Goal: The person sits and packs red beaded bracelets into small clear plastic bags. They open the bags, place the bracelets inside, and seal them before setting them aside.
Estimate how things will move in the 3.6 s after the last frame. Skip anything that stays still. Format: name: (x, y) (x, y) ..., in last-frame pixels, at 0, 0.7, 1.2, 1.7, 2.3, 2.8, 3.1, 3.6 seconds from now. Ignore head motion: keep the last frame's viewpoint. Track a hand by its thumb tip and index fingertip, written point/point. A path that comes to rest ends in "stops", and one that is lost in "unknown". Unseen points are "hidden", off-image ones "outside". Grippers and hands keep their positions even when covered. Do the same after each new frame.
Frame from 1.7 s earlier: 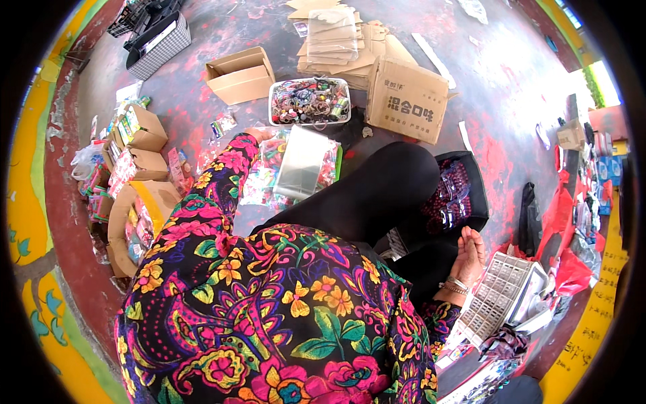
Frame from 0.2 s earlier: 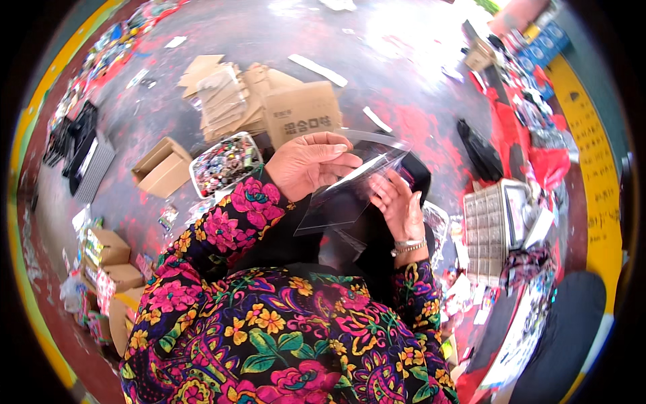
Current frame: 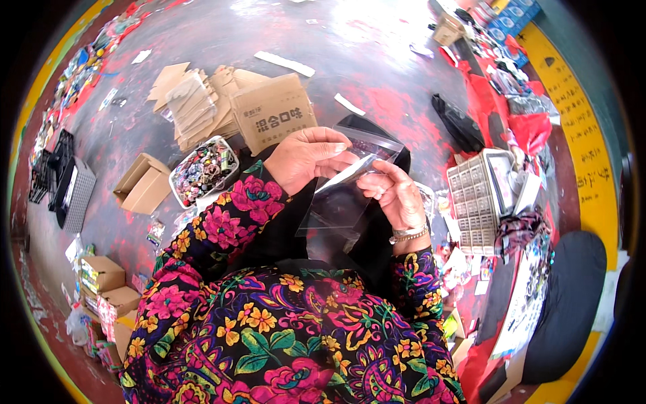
clear plastic bag: (348, 180) (385, 139) (386, 149) (387, 156) (380, 151) (371, 161) (385, 134) (382, 97)
left hand: (337, 144)/(347, 142) (373, 106)/(377, 109) (387, 125)/(385, 123) (394, 144)/(391, 141) (385, 133)/(386, 135) (387, 132)/(382, 138) (374, 112)/(372, 115) (384, 132)/(399, 124)
right hand: (400, 180)/(374, 163) (414, 138)/(411, 124) (400, 137)/(400, 129) (409, 147)/(402, 151) (402, 139)/(397, 141) (405, 140)/(402, 141) (420, 128)/(422, 126) (424, 124)/(407, 119)

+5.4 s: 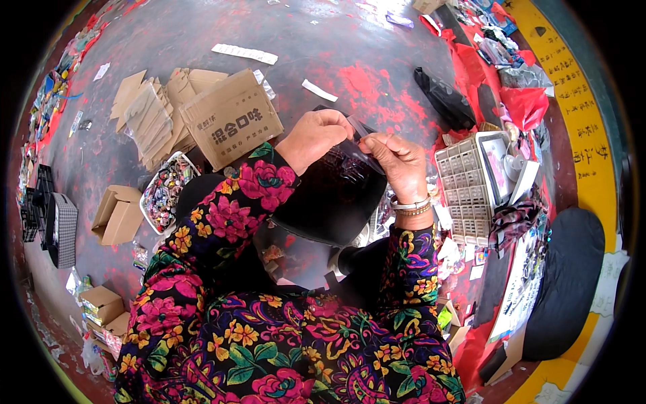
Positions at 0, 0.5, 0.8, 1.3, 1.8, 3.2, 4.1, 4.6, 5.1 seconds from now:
clear plastic bag: (348, 154) (351, 157) (345, 161) (346, 162) (339, 155) (353, 158) (359, 156) (360, 153) (358, 163)
left hand: (344, 135)/(347, 138) (353, 138)/(357, 138) (342, 135)/(350, 135) (343, 142)/(345, 141) (341, 133)/(343, 135) (338, 170)/(340, 141) (345, 183)/(355, 145) (344, 167)/(346, 122) (343, 158)/(367, 113)
right hand: (370, 142)/(366, 142) (369, 143)/(367, 139) (357, 147)/(357, 142) (357, 148)/(357, 142) (354, 151)/(353, 139) (364, 159)/(349, 152) (353, 175)/(339, 162) (364, 158)/(352, 143) (385, 134)/(363, 127)

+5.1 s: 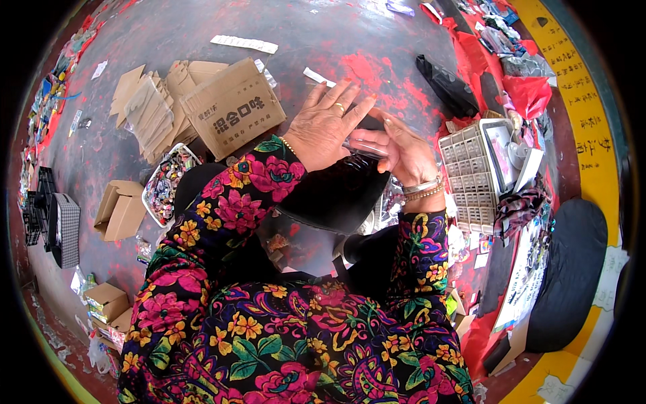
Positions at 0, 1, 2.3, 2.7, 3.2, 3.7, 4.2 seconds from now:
clear plastic bag: (365, 147) (364, 132) (312, 67) (325, 83) (334, 87) (342, 91) (343, 85)
red beaded bracelet: hidden hidden hidden hidden hidden (316, 151) (382, 126)
left hand: (350, 143)/(373, 97) (358, 142)/(363, 94) (304, 68)/(301, 66) (316, 81)/(314, 76) (312, 87)/(310, 80) (319, 83)/(317, 81) (328, 72)/(335, 78)
right hand: (393, 118)/(370, 112) (375, 135)/(369, 128) (375, 127)/(372, 123) (314, 205)/(313, 197) (306, 198)/(302, 187) (321, 155)/(320, 154) (396, 142)/(395, 115)

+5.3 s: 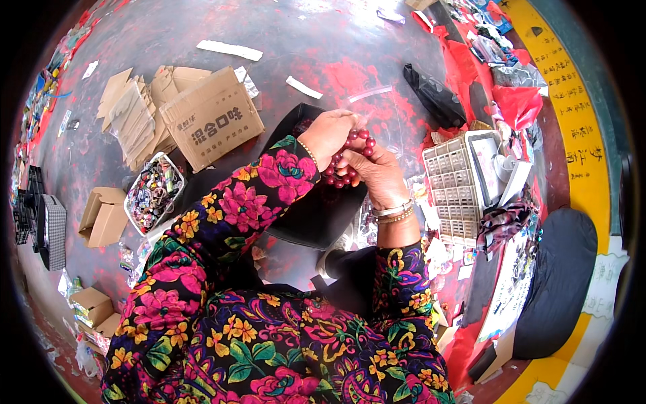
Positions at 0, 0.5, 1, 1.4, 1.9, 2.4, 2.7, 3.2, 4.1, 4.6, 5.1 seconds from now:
clear plastic bag: (371, 113) (344, 138) (340, 168) (344, 175) (343, 178) (336, 177) (340, 168) (339, 165) (341, 142) (362, 136) (348, 97)
red beaded bracelet: (348, 159) (386, 156) (385, 172) (381, 159) (372, 160) (369, 154) (363, 157) (350, 161) (347, 161) (369, 136) (360, 98)
left hand: (359, 121)/(366, 128) (337, 120)/(336, 122) (341, 155)/(334, 156) (345, 167)/(334, 166) (342, 161)/(336, 161) (340, 156)/(336, 158) (342, 156)/(345, 157) (354, 149)/(353, 149) (335, 97)/(350, 116) (344, 98)/(360, 105) (334, 95)/(342, 85)
right hand: (349, 151)/(343, 148) (385, 155)/(381, 145) (388, 167)/(380, 156) (378, 150)/(376, 142) (369, 160)/(370, 152) (383, 153)/(385, 140) (383, 158)/(382, 143) (370, 161)/(367, 148) (377, 156)/(376, 134) (397, 139)/(386, 134) (388, 135)/(382, 130)

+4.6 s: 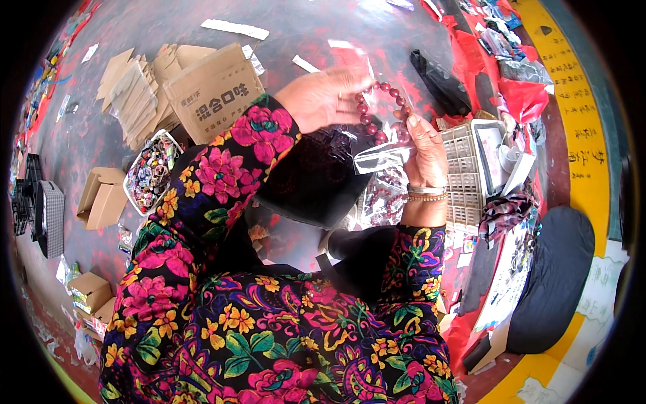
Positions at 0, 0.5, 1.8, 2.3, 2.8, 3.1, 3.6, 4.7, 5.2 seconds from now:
clear plastic bag: (378, 113) (365, 74) (368, 144) (369, 144) (362, 132) (367, 135) (366, 153) (365, 161) (361, 160)
red beaded bracelet: (385, 114) (376, 76) (370, 144) (364, 159) (367, 129) (374, 137) (370, 147) (367, 163) (361, 160)
left hand: (362, 74)/(376, 83) (351, 70)/(359, 62) (342, 138)/(343, 136) (364, 139)/(372, 147) (351, 108)/(368, 107) (358, 122)/(371, 118) (365, 139)/(374, 139) (363, 135)/(373, 142) (352, 123)/(368, 132)
right hand: (411, 118)/(400, 113) (403, 113)/(396, 109) (397, 139)/(402, 142) (402, 137)/(398, 134) (395, 118)/(389, 119) (395, 122)/(392, 117) (390, 126)/(387, 119) (382, 129)/(381, 127) (381, 125)/(379, 125)

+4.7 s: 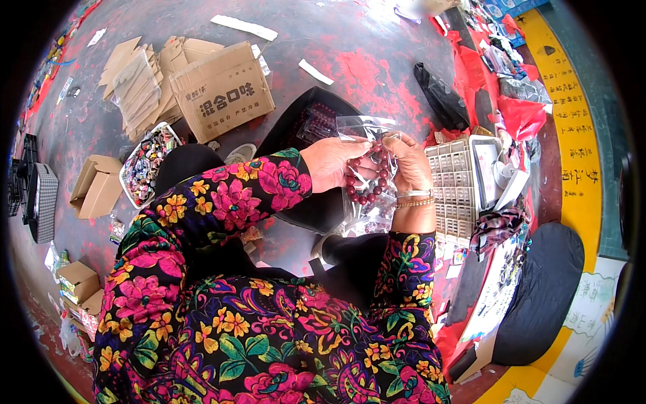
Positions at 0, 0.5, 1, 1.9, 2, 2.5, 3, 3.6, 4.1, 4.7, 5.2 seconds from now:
clear plastic bag: (367, 170) (363, 169) (332, 83) (362, 105) (362, 101) (362, 106) (362, 104) (358, 103) (360, 105) (365, 105) (349, 86)
red beaded bracelet: (368, 172) (363, 169) (336, 78) (364, 115) (368, 114) (368, 118) (368, 113) (364, 112) (365, 113) (374, 112) (349, 89)
left hand: (368, 144)/(376, 152) (357, 132)/(372, 141) (300, 57)/(323, 55) (336, 82)/(356, 80) (338, 82)/(360, 79) (352, 92)/(364, 82) (348, 90)/(362, 81) (344, 83)/(358, 83) (345, 86)/(361, 89) (356, 97)/(369, 90) (335, 82)/(343, 74)
right hand: (386, 140)/(384, 137) (385, 135)/(383, 135) (423, 130)/(413, 126) (384, 137)/(383, 131) (390, 135)/(388, 128) (399, 130)/(393, 121) (396, 131)/(394, 120) (381, 138)/(389, 114) (367, 147)/(392, 112) (382, 136)/(401, 112) (416, 131)/(424, 119)

